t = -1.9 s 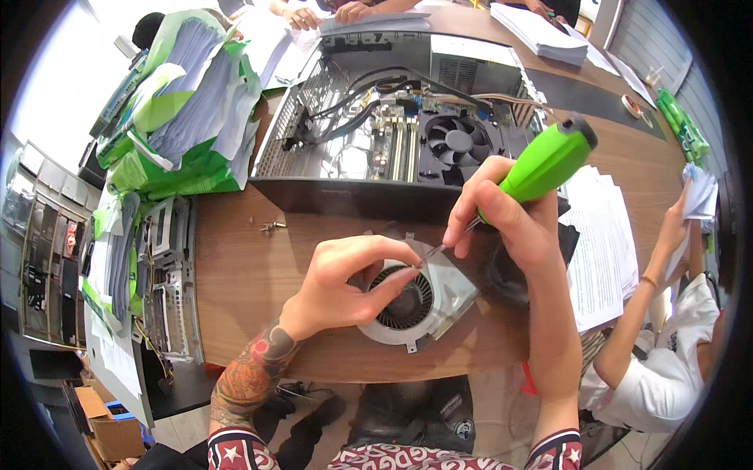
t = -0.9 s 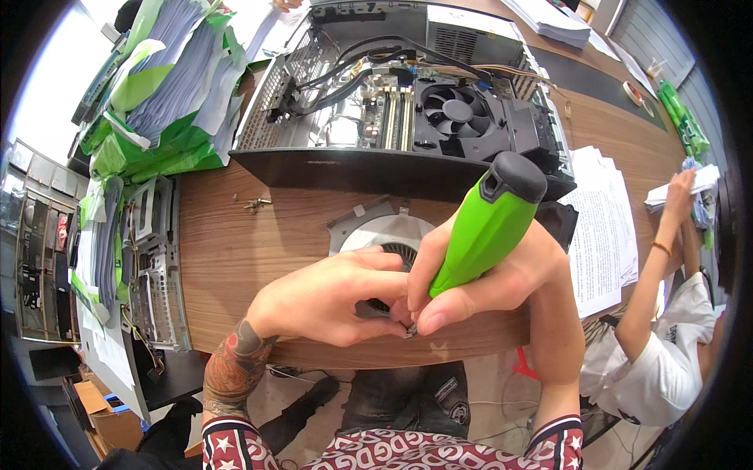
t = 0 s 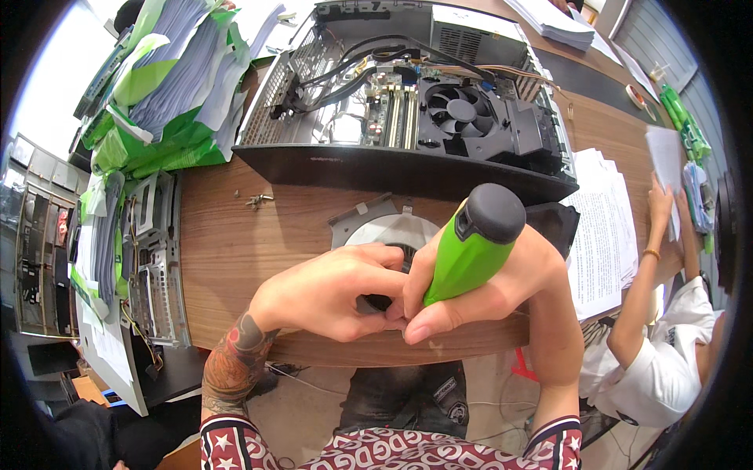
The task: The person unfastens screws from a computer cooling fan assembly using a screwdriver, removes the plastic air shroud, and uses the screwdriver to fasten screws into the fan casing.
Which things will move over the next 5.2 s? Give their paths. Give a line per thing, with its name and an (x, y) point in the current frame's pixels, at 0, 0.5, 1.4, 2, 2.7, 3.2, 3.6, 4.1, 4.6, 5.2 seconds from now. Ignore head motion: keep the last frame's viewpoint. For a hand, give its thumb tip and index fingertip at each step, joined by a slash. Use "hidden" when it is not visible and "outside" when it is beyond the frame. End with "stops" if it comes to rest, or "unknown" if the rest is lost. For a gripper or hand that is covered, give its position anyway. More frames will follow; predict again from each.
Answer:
green-handled screwdriver: (461, 266) (457, 232) (492, 212) (546, 172) (559, 181) (557, 184) (553, 182) (541, 186) (539, 183) (526, 183)
small metal screw: hidden hidden (413, 312) (391, 266) (399, 251) (398, 240) (390, 239) (390, 239) (393, 244) (403, 266)
left hand: (395, 330)/(399, 316) (398, 339)/(412, 301) (408, 325)/(411, 307) (385, 281)/(388, 270) (390, 250)/(390, 248) (387, 242)/(390, 236) (378, 246)/(380, 238) (375, 245)/(373, 224) (378, 253)/(381, 232) (392, 274)/(400, 248)
right hand: (414, 340)/(421, 297) (412, 312)/(414, 293) (427, 284)/(429, 272) (511, 166)/(469, 201) (508, 194)/(477, 207) (487, 197)/(470, 205) (485, 196)/(472, 200) (471, 203)/(452, 209) (472, 197)/(456, 207) (460, 202)/(454, 216)

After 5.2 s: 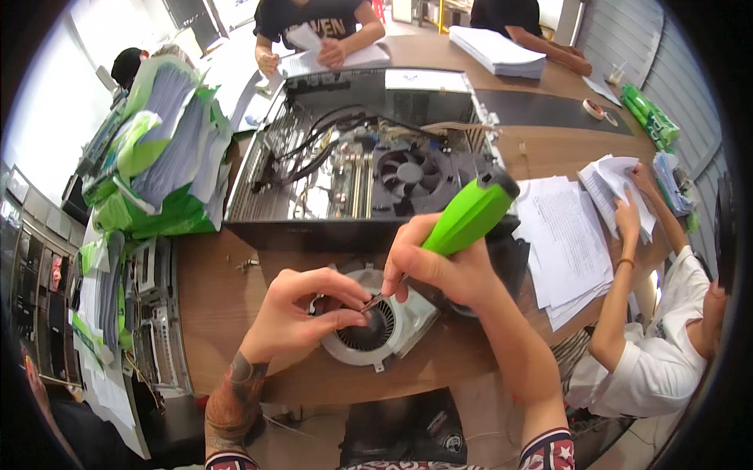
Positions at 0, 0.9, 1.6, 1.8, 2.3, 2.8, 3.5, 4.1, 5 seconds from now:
green-handled screwdriver: (456, 227) (413, 275) (396, 309) (396, 314) (402, 331) (403, 339) (401, 337) (396, 338) (374, 358)
left hand: (361, 316)/(365, 293) (376, 368)/(369, 317) (351, 372)/(369, 317) (345, 374)/(370, 316) (360, 379)/(381, 322) (355, 371)/(375, 330) (357, 376)/(369, 336) (353, 379)/(376, 331) (350, 271)/(348, 260)
right hand: (398, 252)/(399, 263) (364, 339)/(377, 329) (365, 376)/(380, 348) (369, 381)/(384, 352) (370, 382)/(388, 352) (373, 388)/(389, 361) (375, 389)/(386, 359) (374, 390)/(385, 361) (392, 381)/(374, 374)

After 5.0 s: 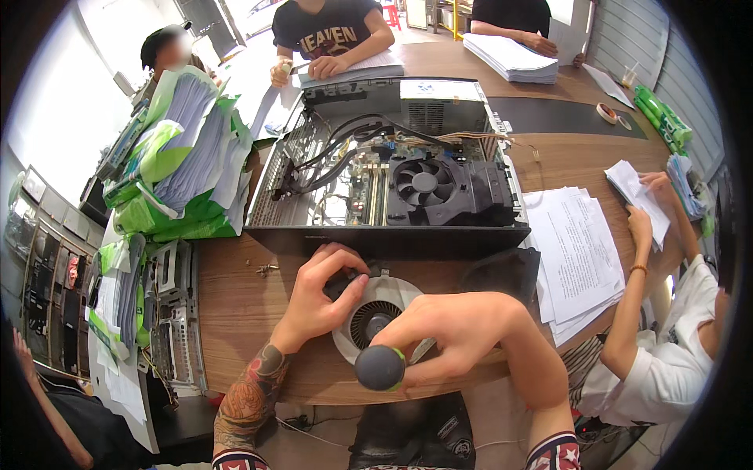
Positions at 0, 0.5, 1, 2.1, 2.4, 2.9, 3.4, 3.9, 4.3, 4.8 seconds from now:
green-handled screwdriver: (382, 363) (373, 325) (425, 354) (395, 382) (352, 383) (370, 370) (434, 354) (460, 308) (440, 315) (435, 321)
right hand: (399, 386)/(382, 378) (394, 367)/(374, 366) (405, 376)/(388, 369) (397, 385)/(382, 377) (388, 387)/(374, 381) (386, 382)/(399, 365) (406, 378)/(388, 379) (405, 365)/(398, 363) stops

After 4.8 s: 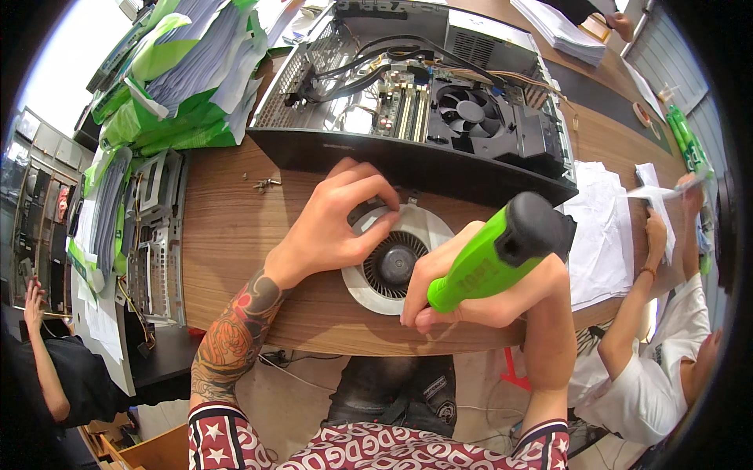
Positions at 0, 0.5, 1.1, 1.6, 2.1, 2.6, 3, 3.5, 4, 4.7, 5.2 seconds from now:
green-handled screwdriver: (474, 270) (460, 275) (397, 299) (426, 308) (418, 302) (393, 265) (422, 302) (430, 217) (419, 252) (415, 262) (417, 273)
right hand: (425, 318)/(422, 316) (424, 327)/(414, 320) (406, 335)/(403, 320) (410, 342)/(406, 319) (412, 340)/(400, 327) (403, 330)/(398, 313) (421, 336)/(412, 332) (428, 309)/(416, 311) (425, 310)/(409, 309) (420, 317)/(405, 314) (421, 323)/(404, 315)

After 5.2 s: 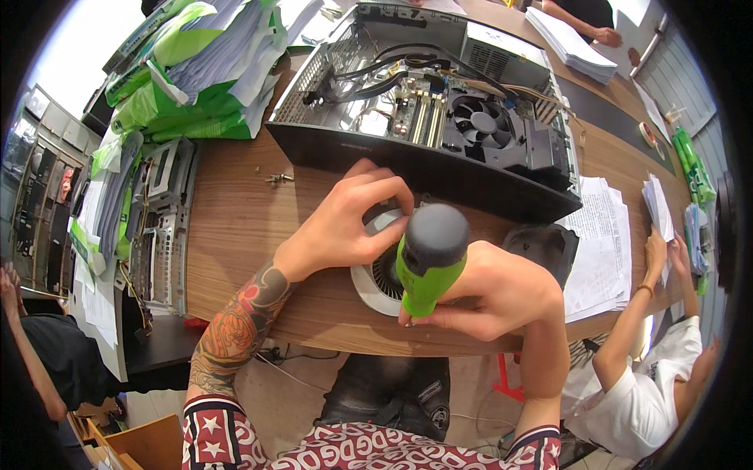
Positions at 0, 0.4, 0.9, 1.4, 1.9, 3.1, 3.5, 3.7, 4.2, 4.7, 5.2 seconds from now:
green-handled screwdriver: (426, 274) (466, 293) (452, 370) (444, 348) (453, 288) (457, 281) (483, 299) (508, 318) (460, 352) (399, 350) (447, 352)
small metal screw: hidden hidden hidden hidden hidden hidden hidden (406, 322) (350, 332) (333, 322) (366, 325)
left hand: (403, 223)/(402, 211) (404, 225)/(406, 211) (403, 223)/(405, 212) (405, 226)/(405, 216) (405, 224)/(406, 214) (406, 224)/(405, 213) (405, 224)/(405, 213) (409, 223)/(410, 212) (412, 221)/(413, 211) (411, 219)/(413, 210) (417, 219)/(418, 208)
right hand: (427, 323)/(411, 314) (436, 327)/(427, 309) (434, 344)/(419, 334) (429, 342)/(422, 322) (417, 343)/(427, 318) (416, 334)/(425, 309) (420, 337)/(429, 316) (417, 346)/(420, 316) (440, 445)/(473, 290) (503, 459)/(457, 428) (566, 360)/(506, 402)

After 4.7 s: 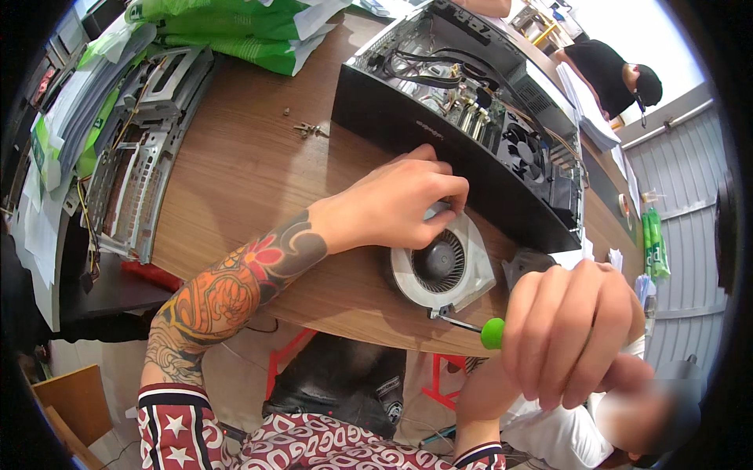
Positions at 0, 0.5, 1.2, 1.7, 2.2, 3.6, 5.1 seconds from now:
green-handled screwdriver: (524, 342) (521, 347) (521, 367) (533, 332) (520, 355) (514, 372) (516, 367)
right hand: (637, 388)/(581, 394) (627, 345)/(574, 383) (589, 420)/(557, 426) (641, 304)/(587, 350) (615, 357)/(574, 390) (600, 404)/(535, 415) (609, 388)/(541, 415)

